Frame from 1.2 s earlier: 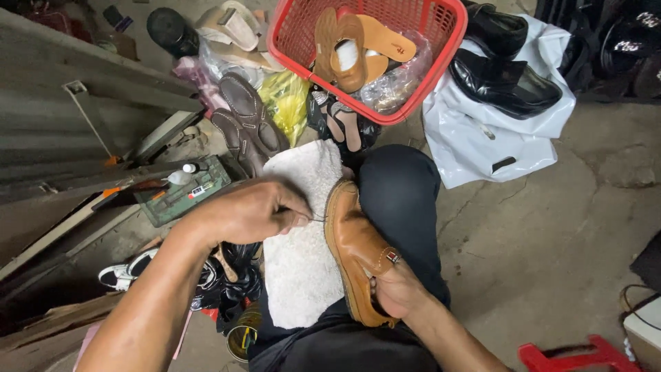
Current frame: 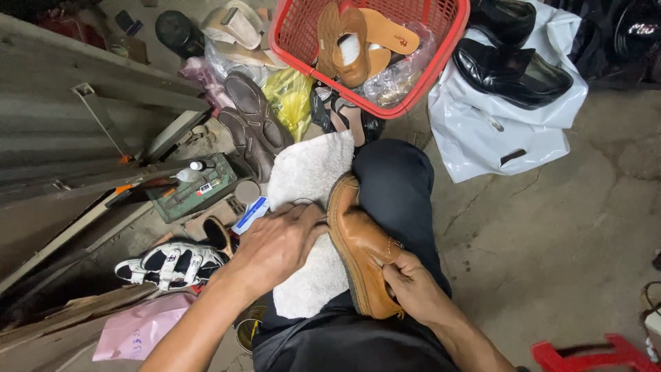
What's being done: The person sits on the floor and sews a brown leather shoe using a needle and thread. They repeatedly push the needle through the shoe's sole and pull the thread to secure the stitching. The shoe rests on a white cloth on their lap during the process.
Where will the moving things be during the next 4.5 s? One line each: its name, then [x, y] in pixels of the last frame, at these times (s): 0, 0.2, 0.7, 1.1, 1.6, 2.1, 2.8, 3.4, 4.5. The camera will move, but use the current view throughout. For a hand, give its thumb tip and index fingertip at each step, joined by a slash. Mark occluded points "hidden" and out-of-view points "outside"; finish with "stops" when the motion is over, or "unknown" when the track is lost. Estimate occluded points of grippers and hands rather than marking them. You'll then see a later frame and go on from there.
sewing needle (awl): [321, 221] [311, 218] [272, 232] [278, 241] [306, 249] [301, 236] [311, 250] [178, 371] [297, 257]
dark thread: [307, 202] [311, 202] [298, 201] [300, 202] [301, 201] [300, 204] [296, 204] [295, 230] [302, 200]
left hand: [328, 229]/[314, 226] [326, 226]/[291, 228] [303, 248]/[257, 249] [299, 246]/[273, 259] [316, 236]/[309, 231] [304, 242]/[304, 236] [318, 254]/[324, 251] [204, 332]/[200, 367] [302, 237]/[295, 243]
right hand: [384, 265]/[359, 245] [379, 260]/[358, 243] [424, 289]/[408, 281] [430, 256]/[418, 232] [333, 248]/[325, 204] [333, 240]/[324, 199] [335, 240]/[325, 199] [351, 248]/[350, 201] [508, 316]/[493, 307]

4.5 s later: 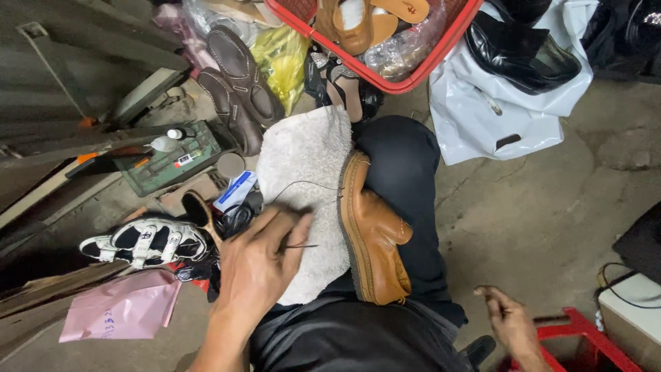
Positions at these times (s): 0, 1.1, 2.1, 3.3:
sewing needle (awl): [299, 246] [323, 285] [321, 242] [300, 269]
left hand: [305, 224]/[296, 229] [338, 266]/[330, 259] [312, 215]/[289, 170] [336, 260]/[318, 273]
right hand: [489, 298]/[476, 289] [341, 225]/[342, 172] stops

